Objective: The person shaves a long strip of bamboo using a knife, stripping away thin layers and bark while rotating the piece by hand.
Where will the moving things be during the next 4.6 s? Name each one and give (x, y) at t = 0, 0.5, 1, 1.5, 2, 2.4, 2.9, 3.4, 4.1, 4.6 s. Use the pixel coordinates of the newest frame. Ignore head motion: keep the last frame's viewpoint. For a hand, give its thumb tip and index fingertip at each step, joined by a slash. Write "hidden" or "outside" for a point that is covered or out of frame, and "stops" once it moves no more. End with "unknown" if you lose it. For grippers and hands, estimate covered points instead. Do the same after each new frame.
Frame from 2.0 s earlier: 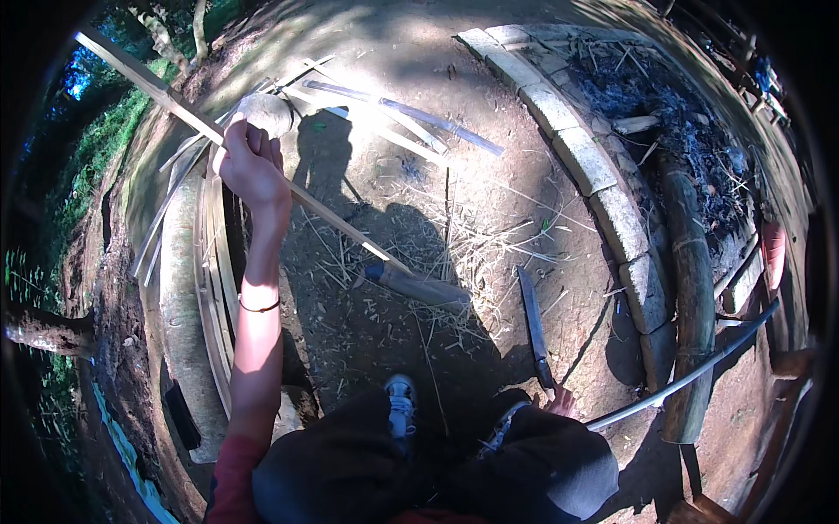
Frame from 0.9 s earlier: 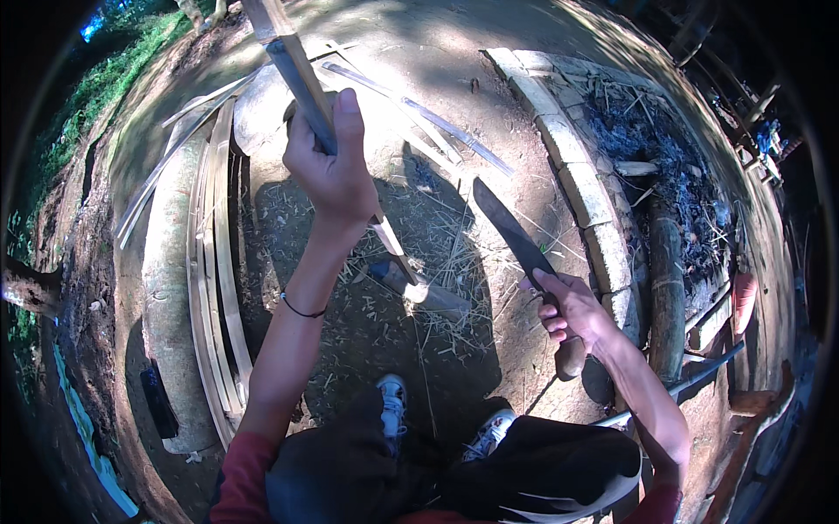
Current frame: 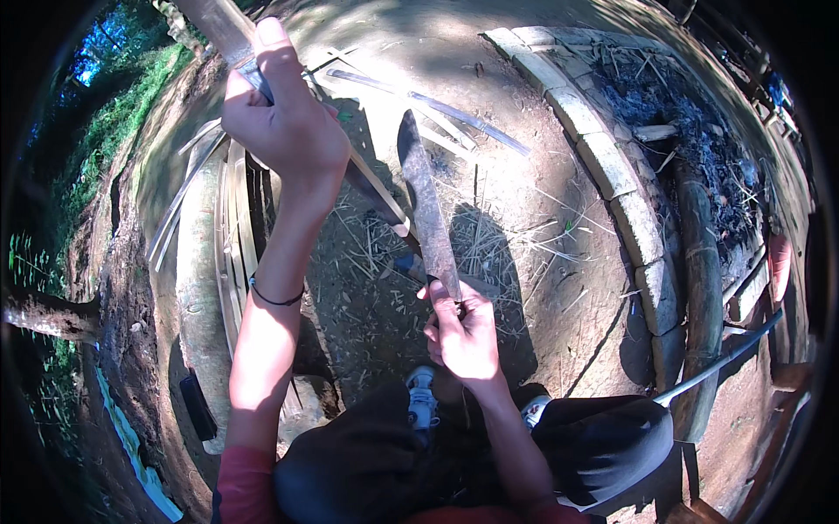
long bamboo strip: (358, 162) (386, 184) (378, 168) (391, 166) (385, 186) (413, 203) (409, 195) (375, 176) (383, 167) (355, 167)
machete with wooden handle: (437, 242) (401, 231) (441, 234) (414, 200) (405, 202) (425, 209) (428, 218) (412, 224) (427, 242) (425, 251)
left hand: (272, 35)/(304, 74) (279, 34)/(318, 102) (290, 38)/(325, 77) (291, 36)/(340, 77) (283, 40)/(334, 102) (306, 39)/(354, 89) (299, 51)/(342, 95) (275, 56)/(306, 86) (306, 26)/(311, 90) (239, 45)/(266, 76)
right hand: (434, 287)/(424, 300) (408, 299)/(412, 288) (441, 308)/(431, 307) (418, 284)/(431, 258) (417, 289)/(426, 259) (429, 293)/(439, 270) (433, 293)/(436, 292) (418, 298)/(421, 296) (428, 302)/(431, 308) (421, 310)/(425, 318)

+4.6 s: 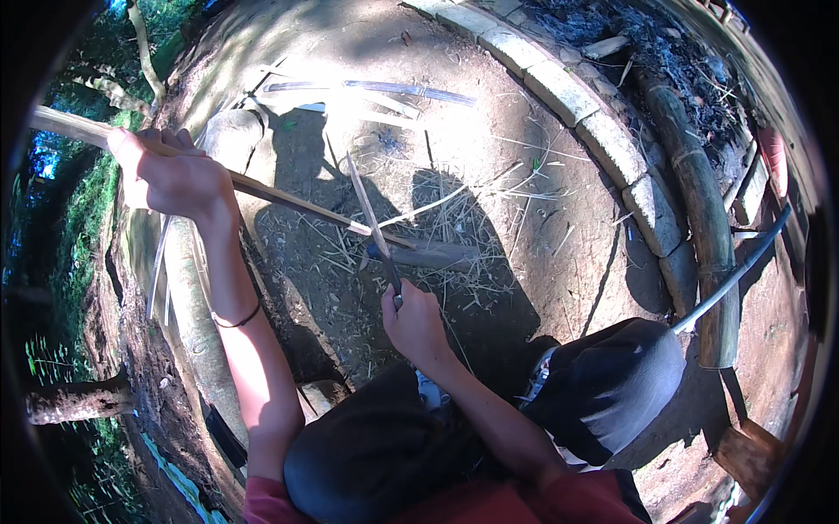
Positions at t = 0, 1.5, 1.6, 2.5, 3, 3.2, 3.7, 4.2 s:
long bamboo strip: (249, 186) (256, 185) (256, 184) (248, 177) (260, 174) (246, 182) (239, 195) (235, 198)
machete with wooden handle: (376, 233) (373, 242) (392, 254) (423, 267) (419, 252) (396, 244) (374, 251) (329, 233)
left hand: (114, 139)/(151, 144) (133, 129)/(163, 136) (133, 124)/(167, 137) (137, 118)/(171, 140) (121, 128)/(160, 134) (115, 135)/(152, 133) (112, 145)/(157, 154) (129, 118)/(155, 169)
right hand: (387, 293)/(395, 299) (396, 302)/(403, 306) (412, 304)/(419, 308) (428, 310)/(434, 312) (423, 296)/(428, 305) (398, 293)/(404, 307) (385, 295)/(389, 298) (355, 297)/(363, 290)

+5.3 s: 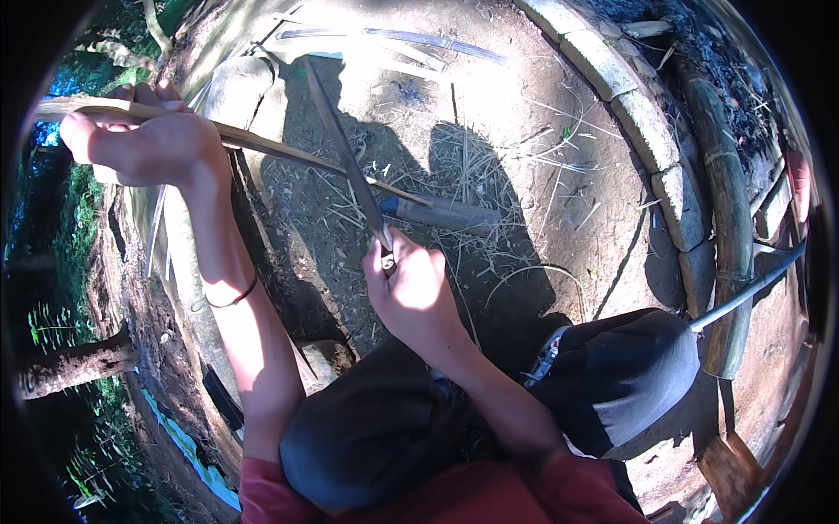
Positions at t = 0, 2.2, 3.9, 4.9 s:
long bamboo strip: (243, 139) (269, 140) hidden (267, 116)
machete with wooden handle: (358, 181) (395, 176) (440, 207) (406, 200)
left hand: (67, 136)/(121, 95) (103, 34)/(182, 60) unknown
right hand: (372, 249)/(377, 250) (398, 250)/(404, 256) (439, 249)/(444, 259) (416, 253)/(421, 262)

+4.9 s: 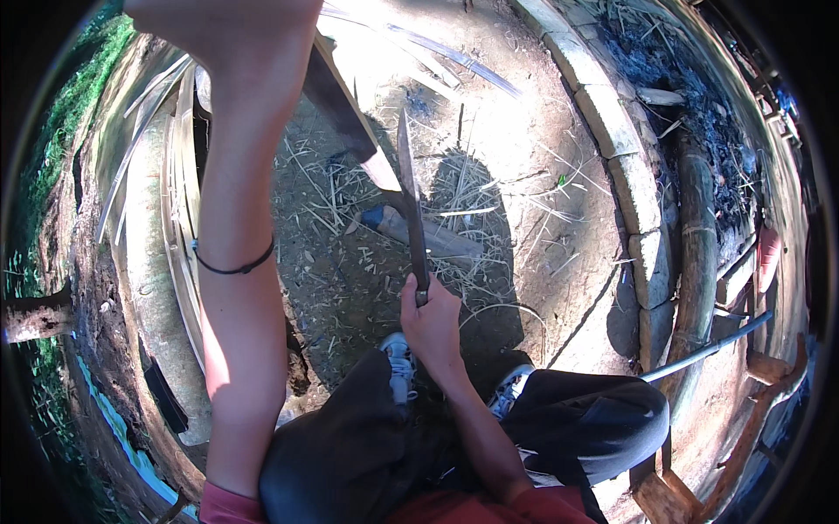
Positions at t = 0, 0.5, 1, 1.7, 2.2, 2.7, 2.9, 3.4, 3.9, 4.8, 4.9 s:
long bamboo strip: (325, 89) (351, 83) (341, 90) (291, 78) (295, 78) (300, 77) (302, 76) (313, 80) (332, 78) (303, 86) (314, 88)
machete with wooden handle: (413, 220) (437, 247) (434, 246) (429, 249) (431, 251) (433, 250) (430, 248) (436, 252) (444, 260) (483, 228) (486, 226)
right hand: (413, 278)/(414, 288) (431, 279)/(429, 302) (432, 284)/(433, 293) (423, 282)/(420, 302) (421, 286)/(417, 298) (423, 292)/(424, 299) (417, 280)/(417, 301) (422, 283)/(421, 302) (430, 298)/(431, 310) (469, 268)/(464, 287) (470, 267)/(465, 287)

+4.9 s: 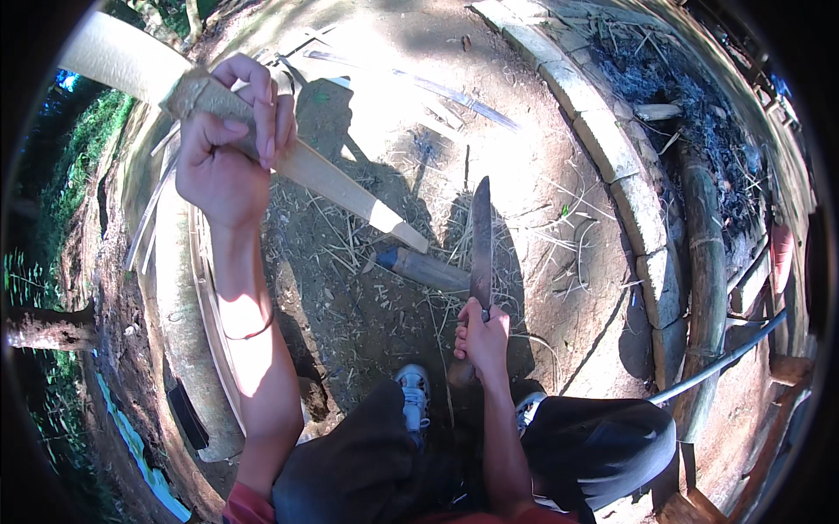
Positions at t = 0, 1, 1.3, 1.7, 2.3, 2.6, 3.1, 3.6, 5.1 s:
long bamboo strip: (304, 165) (319, 196) (335, 190) (371, 220) (381, 193) (386, 171) (352, 177) (352, 194) (308, 176)
machete with wooden handle: (481, 262) (388, 241) (388, 223) (403, 228) (434, 265) (435, 262) (422, 260) (415, 262) (431, 280)
left hand: (216, 119)/(245, 90) (125, 130)/(247, 133) (155, 103)/(272, 119) (149, 97)/(285, 121) (161, 103)/(299, 125) (169, 63)/(303, 103) (102, 103)/(248, 114) (106, 53)/(251, 75) (119, 90)/(209, 116)
right hand: (468, 301)/(465, 320) (396, 312)/(401, 318) (397, 303)/(404, 311) (411, 300)/(414, 308) (430, 305)/(428, 319) (426, 305)/(425, 317) (420, 321)/(420, 340) (416, 325)/(416, 343) (430, 324)/(432, 331)

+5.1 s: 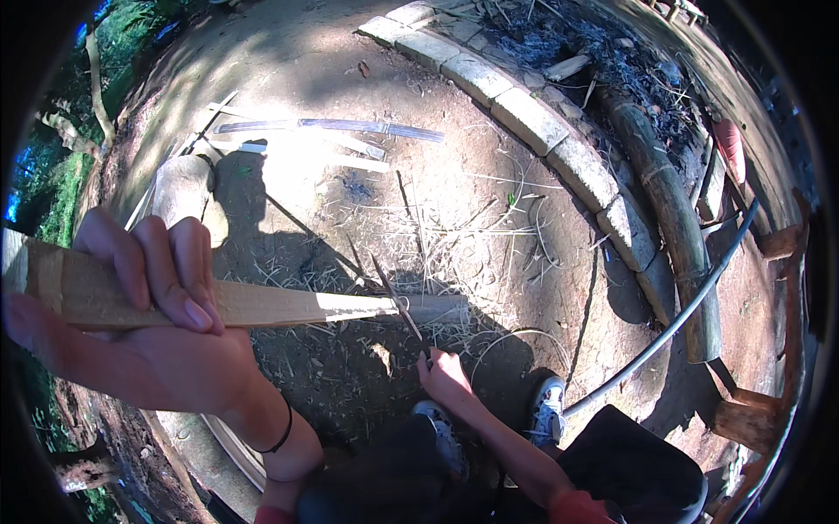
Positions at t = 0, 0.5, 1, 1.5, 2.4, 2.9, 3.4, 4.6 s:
long bamboo strip: (239, 304) (233, 329) (234, 335) (252, 333) (231, 322) (225, 324) (225, 329) (219, 315)
machete with wooden handle: (404, 314) (392, 312) (369, 302) (367, 303) (389, 304) (385, 305) (390, 310) (361, 301)
left hand: (32, 294)/(121, 282) (32, 352)/(121, 325) (42, 378)/(120, 344) (35, 369)/(132, 337) (33, 315)/(110, 310) (28, 327)/(112, 319) (25, 330)/(110, 321) (42, 298)/(101, 308)
right hand: (420, 356)/(424, 362) (408, 355)/(415, 361) (395, 359)/(401, 363) (392, 362)/(398, 369) (403, 354)/(409, 360) (400, 362)/(404, 367) (403, 359)/(408, 364) (385, 357)/(392, 360)

